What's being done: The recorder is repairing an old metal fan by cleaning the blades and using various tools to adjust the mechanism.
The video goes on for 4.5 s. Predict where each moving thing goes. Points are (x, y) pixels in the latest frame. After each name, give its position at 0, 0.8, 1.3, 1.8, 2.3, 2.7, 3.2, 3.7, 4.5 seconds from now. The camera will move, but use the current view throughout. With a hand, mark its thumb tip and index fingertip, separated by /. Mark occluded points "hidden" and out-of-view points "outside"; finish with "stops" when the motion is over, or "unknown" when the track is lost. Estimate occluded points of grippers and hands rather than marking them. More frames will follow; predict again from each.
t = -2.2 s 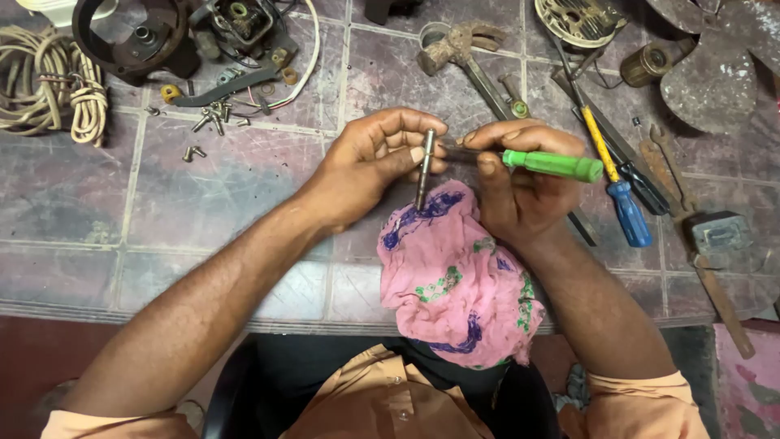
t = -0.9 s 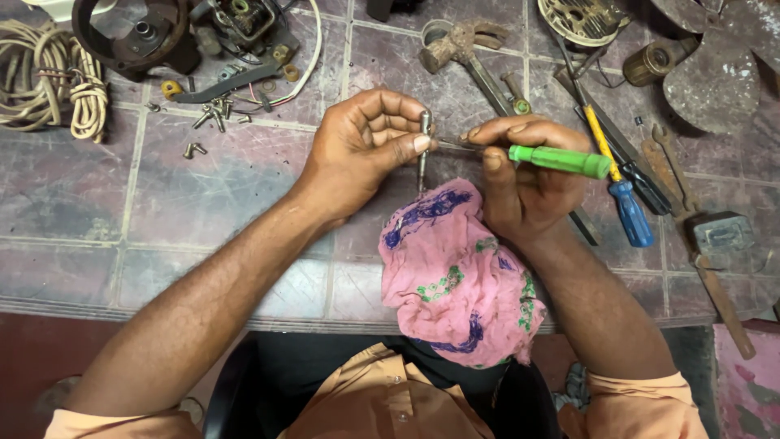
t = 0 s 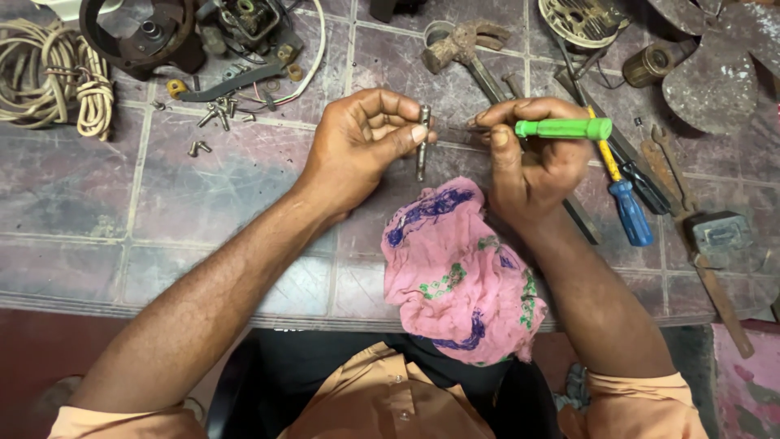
short metal shaft: (423, 144) (422, 148) (423, 154) (423, 157) (391, 127) (395, 124) (411, 127) (427, 131) (425, 124)
green-handled screwdriver: (531, 128) (535, 103) (533, 107) (533, 111) (490, 114) (473, 123) (462, 111) stops
left hand: (417, 131)/(417, 115) (412, 129)/(418, 112) (413, 129)/(426, 105) (413, 133)/(424, 111) (389, 114)/(394, 80) (391, 107)/(399, 77) (402, 109)/(404, 87) (406, 134)/(409, 92) (404, 121)/(400, 71)
right hand: (500, 127)/(528, 109) (498, 109)/(521, 88) (494, 113)/(514, 94) (494, 116)/(515, 97) (490, 133)/(490, 109) (479, 142)/(478, 114) (437, 153)/(438, 136) (444, 152)/(456, 142) (449, 144)/(455, 118)

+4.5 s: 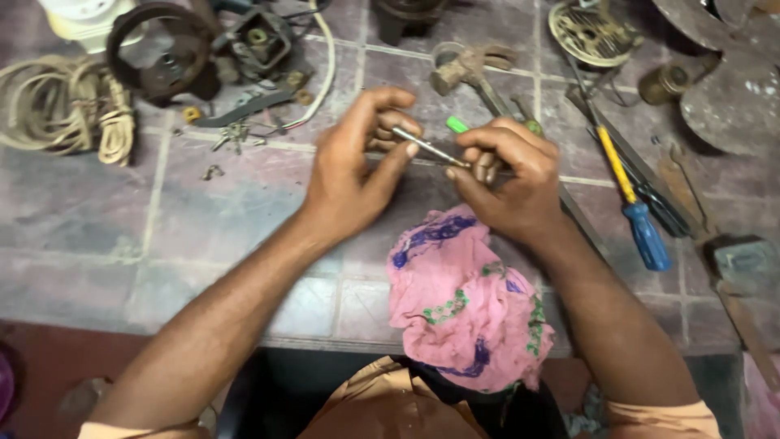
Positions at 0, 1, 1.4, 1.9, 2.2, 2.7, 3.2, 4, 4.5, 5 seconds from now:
short metal shaft: (430, 148) (354, 77) (345, 87) stops
pink patterned cloth: (468, 300) (468, 300) (468, 300) (468, 300) (458, 299) (437, 213) (453, 228) (417, 225) (437, 230) (438, 204)
left hand: (410, 145)/(405, 99) (367, 123)/(359, 106) (363, 123)/(387, 74) (407, 154)/(400, 91) (430, 200)/(431, 130) (422, 194)/(453, 178) (445, 223)/(466, 205) (411, 192)/(420, 187) (421, 202)/(428, 194) (422, 195)/(428, 140)
right hand: (456, 165)/(461, 141) (454, 151)/(462, 115) (461, 147)/(470, 117) (470, 219)/(466, 173) (444, 296)/(434, 278) (454, 187)/(450, 116) (457, 204)/(458, 169) (439, 218)/(436, 164) (456, 215)/(458, 190) (433, 220)/(455, 173)

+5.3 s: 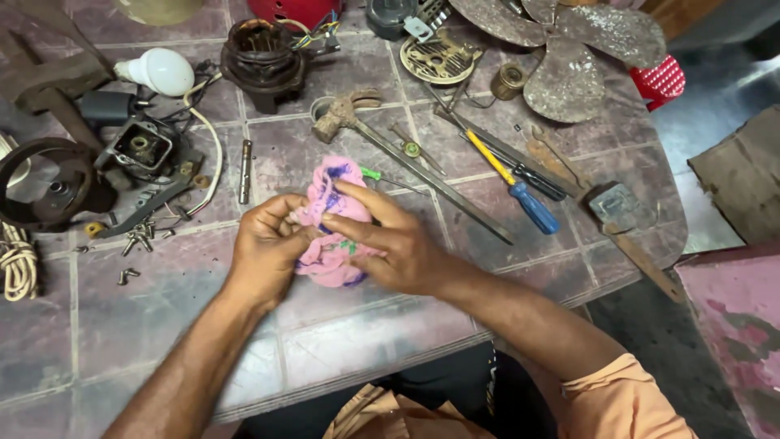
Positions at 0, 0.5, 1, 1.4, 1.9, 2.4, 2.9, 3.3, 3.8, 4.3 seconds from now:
pink patterned cloth: (335, 226) (359, 226) (397, 215) (397, 215) (397, 215) (397, 215) (397, 215) (387, 205) (498, 157) (470, 141)
four-blade metal fan propeller: (551, 28) (551, 28) (551, 28) (563, 27) (699, 11) (474, 160) (321, 290) (311, 291) (333, 289) (352, 270)
left hand: (322, 228)/(320, 211) (345, 220)/(317, 211) (322, 193)/(294, 150) (344, 211)/(328, 176) (342, 209)/(329, 179) (213, 315)/(232, 238) outside/(296, 422) outside/(288, 426) outside/(302, 426) outside/(238, 415)
right hand: (350, 264)/(325, 219) (369, 238)/(374, 207) (504, 156)/(526, 105) (597, 80)/(586, 79) (702, 47)/(699, 34) (632, 239)/(608, 207) (482, 270)/(463, 249) (429, 232)/(387, 185) (528, 186)/(523, 108) (463, 148)/(476, 113)

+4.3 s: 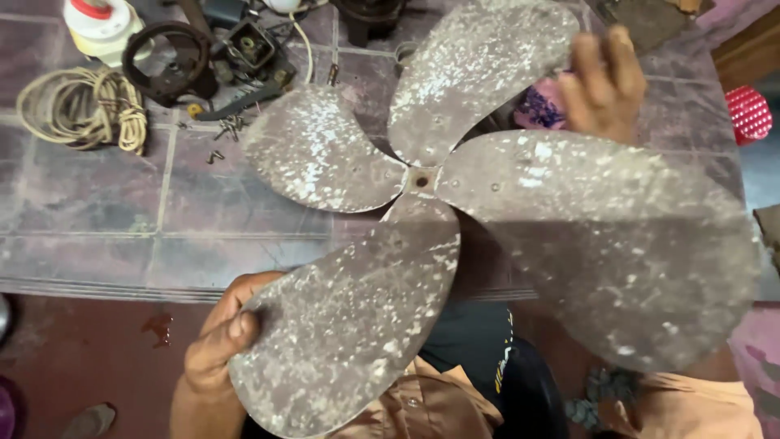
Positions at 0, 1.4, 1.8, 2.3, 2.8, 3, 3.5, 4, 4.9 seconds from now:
pink patterned cloth: (544, 105) (561, 142) (561, 142) (561, 142) (561, 142) (561, 142) (581, 140) (651, 133) (627, 123)
four-blade metal fan propeller: (422, 182) (409, 179) (406, 166) (400, 171) (402, 170) (404, 154) (425, 153) stops
black-handled screwdriver: (607, 129) (607, 129) (607, 129) (607, 129) (607, 129) (607, 129) (607, 129) (607, 129) (716, 161)
left hand: (242, 325)/(298, 281) (320, 220)/(299, 191) (342, 226)/(317, 190) (356, 236)/(330, 176) (357, 237)/(340, 163) (361, 224)/(325, 155) (270, 183)/(265, 173) (296, 187)/(288, 180) (318, 200)/(303, 183)
right hand: (539, 105)/(560, 72) (455, 238)/(454, 223) (453, 223)/(452, 205) (448, 229)/(449, 209) (447, 228)/(449, 208) (449, 215)/(454, 198) (576, 184)/(581, 143) (688, 129)/(685, 119) (779, 209)/(740, 225)

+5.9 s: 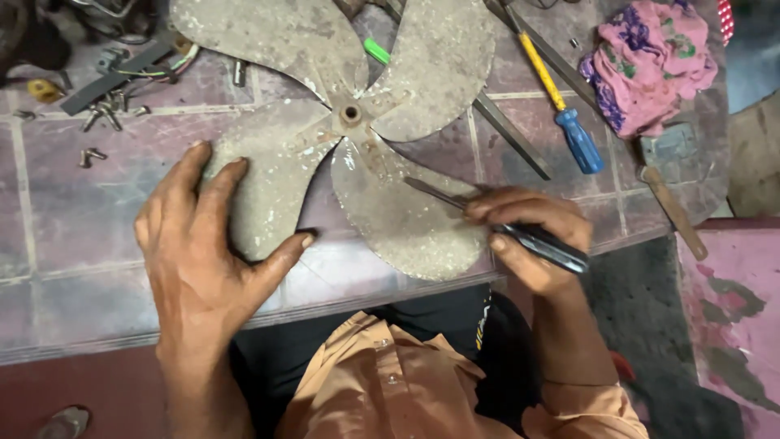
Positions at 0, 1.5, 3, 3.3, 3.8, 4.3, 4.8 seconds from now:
black-handled screwdriver: (497, 223) (470, 245) (479, 229) (492, 237) (481, 234) (481, 228) (489, 227)
left hand: (308, 238)/(237, 164) (312, 239)/(245, 169) (313, 239)/(250, 170) stops
right hand: (491, 236)/(493, 221) (451, 241)/(463, 233) (457, 223)/(471, 213) (472, 228)/(483, 223) (460, 226)/(468, 218) (459, 225)/(472, 212) (468, 223)/(482, 212)

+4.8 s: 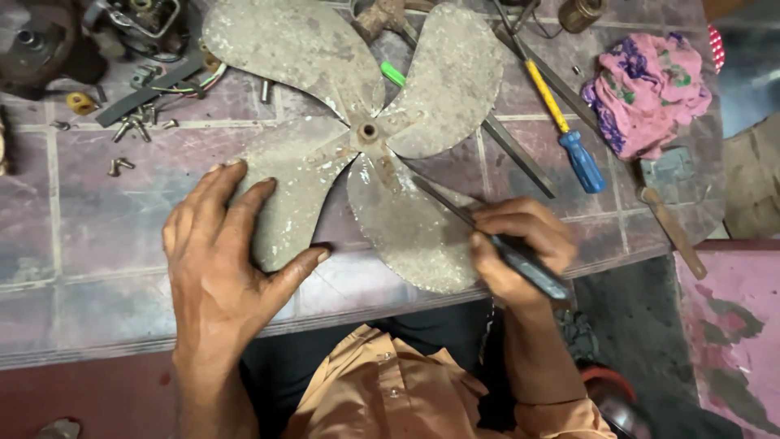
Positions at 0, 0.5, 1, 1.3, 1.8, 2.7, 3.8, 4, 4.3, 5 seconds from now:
black-handled screwdriver: (491, 238) (498, 243) (486, 254) (480, 259) (486, 264) (456, 286) (486, 276) (488, 263) (509, 266) (528, 242)
right hand: (473, 233)/(486, 223) (481, 236)/(493, 230) (469, 246)/(481, 238) (464, 251)/(475, 243) (468, 260)/(477, 253) (435, 280)/(452, 270) (463, 268)/(479, 260) (472, 254)/(483, 249) (489, 255)/(503, 250) (510, 237)/(521, 229)

